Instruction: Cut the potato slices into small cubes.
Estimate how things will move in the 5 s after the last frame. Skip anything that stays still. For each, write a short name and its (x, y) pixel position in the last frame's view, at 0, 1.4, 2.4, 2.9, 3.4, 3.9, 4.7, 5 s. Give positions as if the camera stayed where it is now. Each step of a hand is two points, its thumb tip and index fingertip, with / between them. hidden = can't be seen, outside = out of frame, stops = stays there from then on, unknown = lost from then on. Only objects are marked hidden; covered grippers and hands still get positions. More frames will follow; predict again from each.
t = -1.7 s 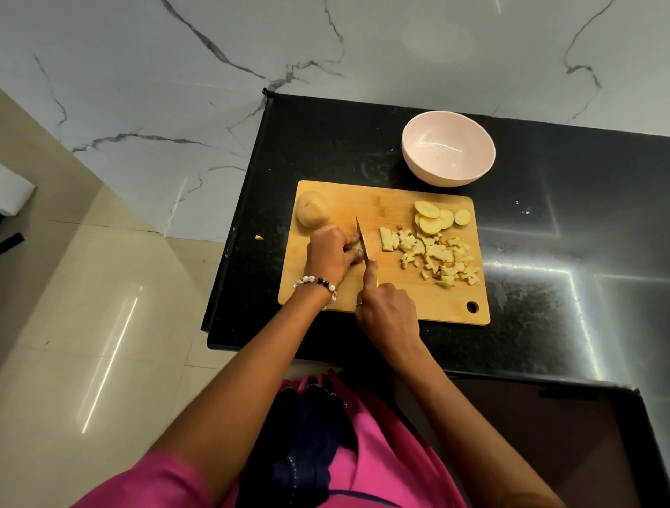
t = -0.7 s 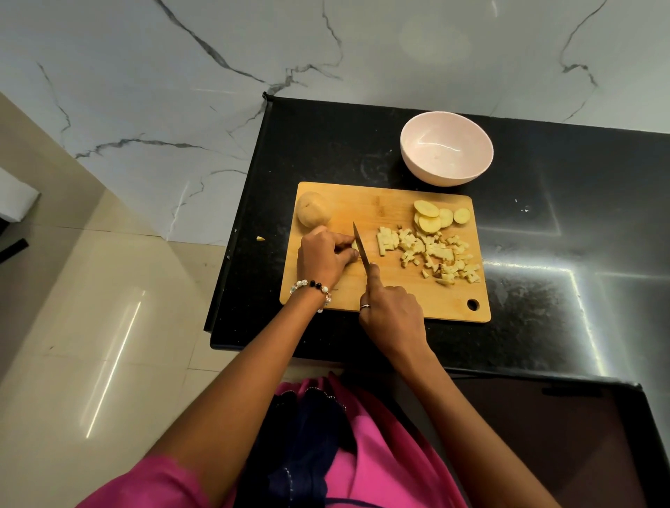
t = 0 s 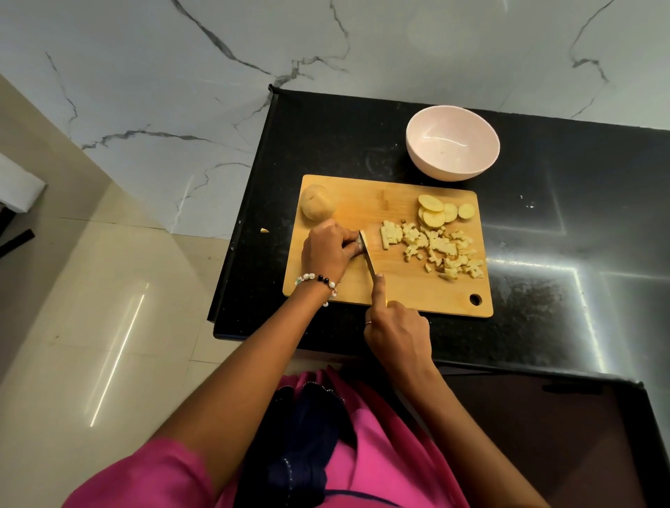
yellow-handled knife: (371, 266) (426, 249) (455, 256) (469, 231) (462, 232) (402, 256) (401, 254) (387, 254)
round potato slice: (430, 203) (430, 203) (430, 203) (433, 203) (428, 179) (361, 231) (367, 237) (367, 237)
left hand: (363, 242)/(356, 231) (343, 236)/(343, 226) (387, 232)/(397, 219) (437, 206)/(434, 188) (424, 169)/(417, 179) (353, 215)/(352, 213) (365, 235)/(359, 216) (369, 245)/(359, 215)
right hand: (379, 307)/(382, 263) (431, 285)/(438, 249) (489, 299)/(473, 261) (476, 257)/(486, 241) (468, 258)/(478, 242) (413, 303)/(418, 276) (409, 278)/(416, 269) (394, 284)/(404, 258)

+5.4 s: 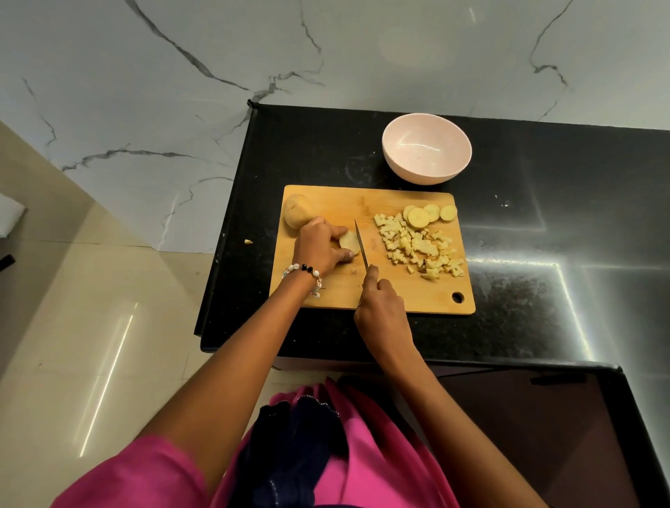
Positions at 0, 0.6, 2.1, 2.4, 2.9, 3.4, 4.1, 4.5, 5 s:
yellow-handled knife: (364, 257) (364, 261) (356, 268) (359, 265) (350, 253) (352, 256) (353, 270) (382, 253) (377, 251)
left hand: (354, 252)/(342, 223) (354, 252)/(342, 224) (351, 249)/(341, 225) (347, 250)/(339, 223) (346, 246)/(338, 227) (340, 243)/(335, 229) (339, 243)/(334, 232) (364, 241)/(335, 234) (353, 249)/(353, 223)
right hand: (375, 293)/(379, 256) (372, 300)/(378, 261) (363, 317)/(368, 275) (363, 298)/(371, 259) (356, 290)/(362, 251) (357, 286)/(363, 249) (358, 303)/(363, 267) (387, 279)/(390, 254) (383, 276)/(387, 248)

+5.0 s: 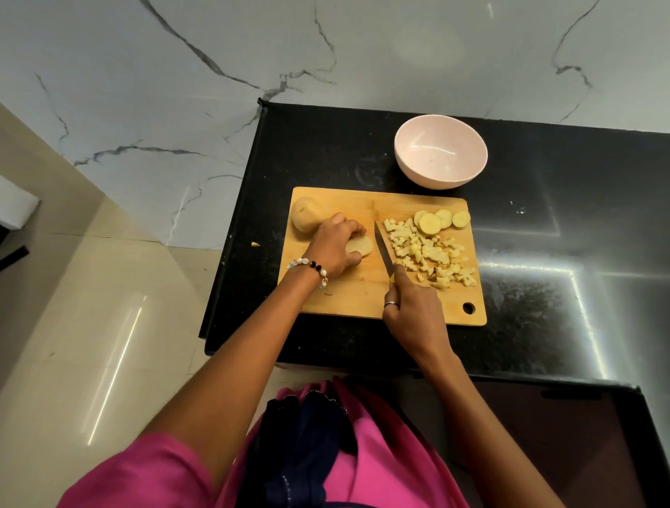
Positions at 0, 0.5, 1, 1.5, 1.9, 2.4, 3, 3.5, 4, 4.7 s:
yellow-handled knife: (386, 259) (372, 249) (379, 264) (371, 258) (371, 271) (381, 257) (362, 256) (381, 256) (360, 258) (369, 257)
left hand: (362, 254)/(362, 227) (366, 249)/(360, 225) (365, 251)/(358, 227) (362, 250)/(355, 228) (361, 250)/(355, 230) (361, 253)/(354, 228) (359, 250)/(351, 230) (359, 254)/(349, 231) (355, 251)/(346, 232) (354, 254)/(345, 235)
right hand: (392, 285)/(397, 255) (375, 281)/(383, 245) (384, 311)/(394, 272) (375, 288)/(384, 253) (377, 334)/(384, 293) (384, 289)/(393, 253) (369, 296)/(374, 255) (385, 289)/(394, 251) (363, 290)/(371, 253) (374, 292)/(380, 253)

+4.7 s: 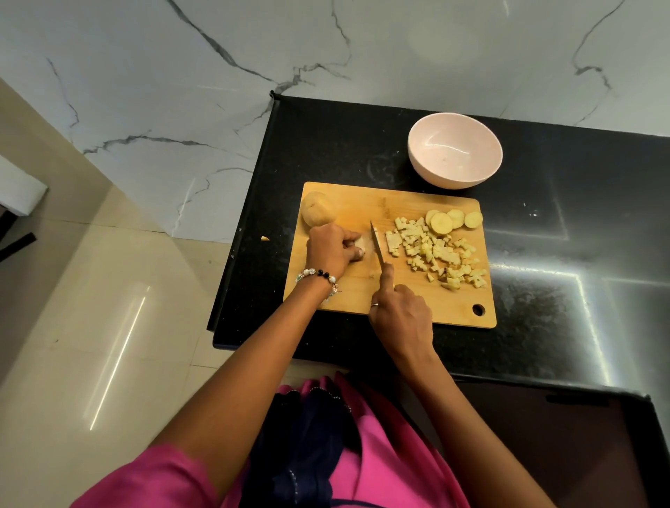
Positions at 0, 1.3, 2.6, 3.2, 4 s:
yellow-handled knife: (380, 256) (373, 265) (413, 252) (443, 244) (483, 237)
left hand: (364, 252)/(355, 232) (351, 241)/(348, 233) (340, 234)/(342, 231) (374, 229)/(377, 218) (455, 230)/(435, 212)
right hand: (383, 291)/(391, 252) (377, 297)/(386, 260) (418, 282)/(424, 250) (448, 284)/(450, 251) (496, 283)/(493, 246)

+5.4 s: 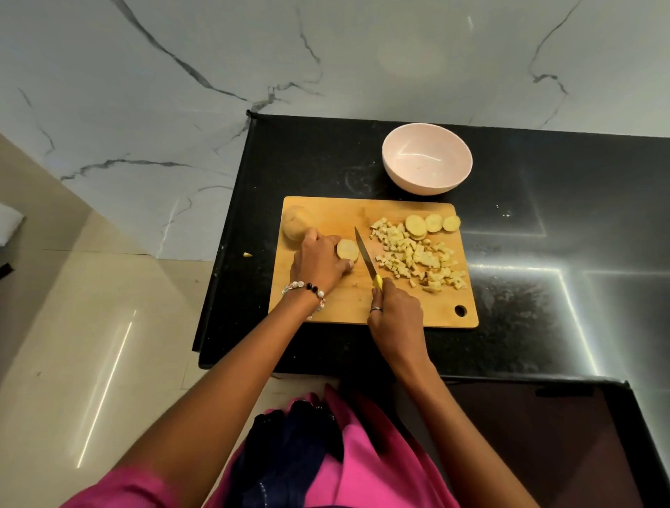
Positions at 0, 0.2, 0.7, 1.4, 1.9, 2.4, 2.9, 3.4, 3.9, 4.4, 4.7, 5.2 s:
yellow-handled knife: (368, 263) (367, 263) (360, 261) (363, 266) (359, 264) (363, 287) (354, 261) (359, 284) (351, 262) (351, 268) (354, 277) (343, 257)
left hand: (351, 259)/(336, 232) (353, 257)/(338, 231) (354, 255)/(337, 232) (354, 256)/(338, 232) (352, 256)/(338, 232) (351, 254)/(336, 232) (347, 256)/(338, 232) (347, 256)/(337, 233) (343, 255)/(334, 235) (345, 253)/(335, 236) (344, 257)/(333, 236) (338, 250)/(332, 241)
right hand: (378, 287)/(380, 284) (375, 287)/(383, 264) (368, 296)/(375, 263) (370, 295)/(377, 264) (366, 292)/(373, 260) (373, 346)/(377, 309) (364, 291)/(367, 255) (367, 325)/(373, 288) (361, 291)/(364, 261) (363, 327)/(366, 289) (362, 311)/(368, 273) (356, 288)/(358, 254)

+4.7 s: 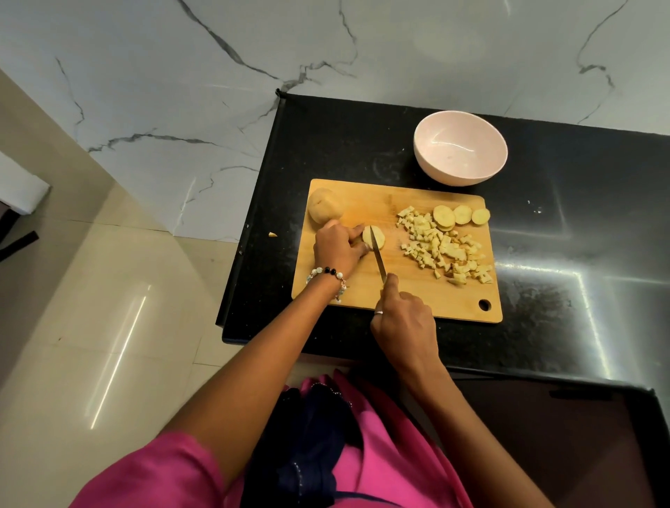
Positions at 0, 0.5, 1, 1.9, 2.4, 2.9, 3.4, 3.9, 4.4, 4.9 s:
yellow-handled knife: (380, 263) (370, 242) (386, 262) (397, 248) (395, 245) (387, 247) (406, 248) (382, 242) (394, 250) (382, 251)
left hand: (369, 243)/(359, 222) (364, 236)/(358, 227) (362, 239)/(358, 225) (374, 244)/(376, 215) (384, 247)/(375, 219) (384, 242)/(374, 218) (373, 246)/(367, 220) (377, 244)/(369, 222) (376, 243)/(368, 222) (371, 242)/(366, 220)
right hand: (386, 298)/(394, 261) (380, 275)/(384, 241) (396, 293)/(400, 266) (403, 276)/(411, 250) (400, 278)/(409, 254) (392, 296)/(399, 263) (409, 280)/(421, 251) (387, 276)/(394, 245) (398, 286)/(407, 251) (386, 279)/(394, 250)

